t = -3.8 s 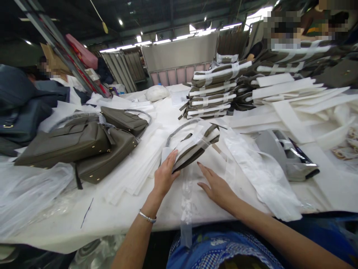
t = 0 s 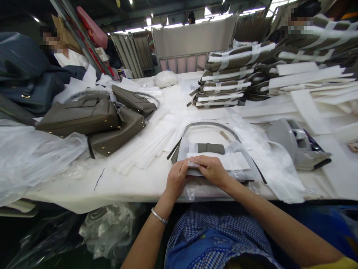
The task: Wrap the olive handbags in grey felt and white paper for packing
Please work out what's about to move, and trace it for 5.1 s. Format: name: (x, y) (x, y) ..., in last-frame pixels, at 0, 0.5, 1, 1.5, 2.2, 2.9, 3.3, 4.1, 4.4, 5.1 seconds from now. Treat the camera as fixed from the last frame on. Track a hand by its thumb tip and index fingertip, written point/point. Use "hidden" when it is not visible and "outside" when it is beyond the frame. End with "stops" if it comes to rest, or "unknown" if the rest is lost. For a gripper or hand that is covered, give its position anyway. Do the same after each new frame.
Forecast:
thin white paper strip: (192, 164) (193, 163) (190, 155) (191, 155) (188, 152) (189, 149) (191, 186) (199, 200) (204, 201) (206, 192)
left hand: (192, 171)/(191, 162) (194, 174)/(196, 163) (191, 171)/(196, 162) (195, 175)/(196, 162) (195, 174)/(198, 162) (192, 172)/(196, 160) (194, 173)/(196, 161) (194, 178)/(200, 166) stops
right hand: (198, 164)/(189, 162) (199, 163)/(197, 166) (191, 148)/(193, 152) (193, 146)/(189, 143) (185, 142)/(189, 143) (187, 138)/(188, 138) (196, 195)/(189, 186) (204, 199)/(194, 200) (213, 208)/(201, 208) (213, 191)/(202, 192)

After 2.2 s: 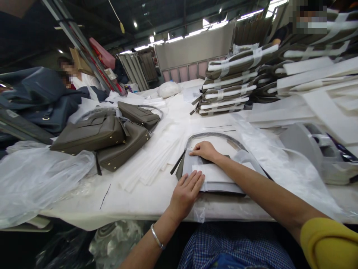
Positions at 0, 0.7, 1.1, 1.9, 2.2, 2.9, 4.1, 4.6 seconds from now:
thin white paper strip: (194, 164) (195, 161) (198, 206) (208, 222) (213, 225) (214, 216) (204, 178) (201, 178)
left hand: (201, 190)/(204, 177) (199, 188)/(202, 175) (200, 189)/(202, 175) (201, 195)/(206, 181) (201, 194)/(207, 183) (201, 195)/(207, 183) (197, 193)/(204, 181) (198, 193)/(203, 181)
right hand: (190, 154)/(194, 154) (191, 149)/(192, 149) (203, 217)/(196, 206) (214, 223)/(202, 223) (225, 234)/(210, 234) (222, 215)/(209, 217) (209, 168)/(209, 168) (331, 140)/(335, 149)

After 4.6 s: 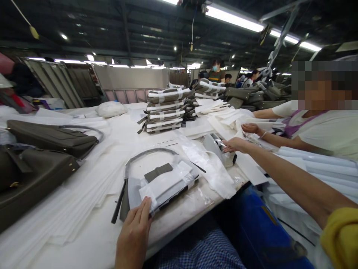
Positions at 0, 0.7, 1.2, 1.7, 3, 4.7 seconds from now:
piece of clear tape: (223, 143) (232, 152) (235, 167) (163, 204) (146, 193) hidden
left hand: (147, 214)/(151, 198) (147, 214)/(151, 197) (150, 215)/(150, 197) (147, 216)/(149, 199) (149, 213)/(150, 206) (120, 201)/(120, 194)
right hand: (221, 141)/(223, 146) (239, 148)/(237, 151) (235, 166)/(237, 165) (165, 209)/(168, 210) (147, 195)/(144, 188) (180, 160)/(182, 157)

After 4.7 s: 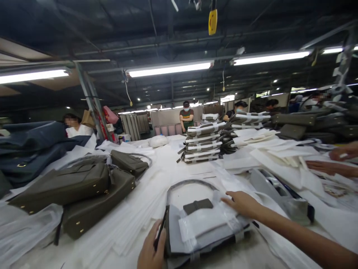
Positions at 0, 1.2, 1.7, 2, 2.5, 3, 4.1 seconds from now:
olive handbag with wrapped handle: (204, 224) hidden (172, 220) (172, 220) (172, 220) (172, 220) (185, 215)
brown and white hang tag: hidden hidden hidden (325, 180) (260, 176) (230, 201) (176, 205)
right hand: (221, 197)/(223, 194) (314, 183)/(307, 181) (324, 184)/(329, 186) (313, 157)/(314, 160) (263, 159)/(259, 161) (235, 195)/(227, 187) (169, 190)/(169, 196)

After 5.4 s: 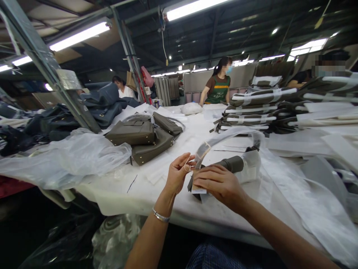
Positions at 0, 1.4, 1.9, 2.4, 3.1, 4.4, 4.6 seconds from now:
olive handbag with wrapped handle: (224, 173) (213, 176) (199, 176) stops
brown and white hang tag: (199, 188) (212, 188) hidden hidden hidden hidden hidden
bunch of white foam sheets: (330, 120) (330, 120) (330, 120) (330, 120) outside outside outside
left hand: (189, 165)/(188, 154) (196, 205)/(201, 196) unknown
right hand: (203, 183)/(193, 183) (200, 154)/(201, 160) (302, 162)/(293, 158) outside outside outside outside

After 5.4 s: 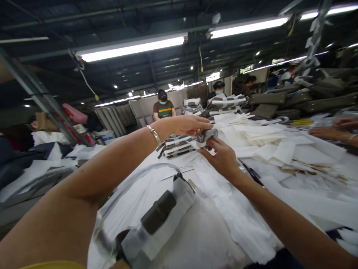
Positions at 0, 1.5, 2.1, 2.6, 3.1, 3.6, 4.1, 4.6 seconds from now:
olive handbag with wrapped handle: (159, 223) (157, 221) (147, 227) (157, 227) (159, 223) (161, 226) (161, 229) (166, 228)
coiled strap in plastic wrap: (208, 137) (123, 210) (119, 192) (122, 208) (124, 206) (124, 208) (129, 215) (134, 211)
short brown paper strip: hidden hidden (190, 184) (185, 181) (175, 173) (123, 218) (84, 257) (55, 241)
left hand: (214, 126)/(215, 127) (119, 199)/(124, 195) (102, 179)/(107, 168) (102, 197)/(110, 185) (105, 197)/(114, 185) (118, 200)/(126, 189) (121, 208)/(131, 196) (127, 210)/(109, 188)
right hand: (199, 150)/(202, 143) (113, 219)/(120, 216) (193, 185)/(194, 186) (189, 182)/(191, 181) (181, 172)/(179, 170) (149, 209)/(149, 211) (133, 211)/(130, 214) (129, 211)/(126, 218)

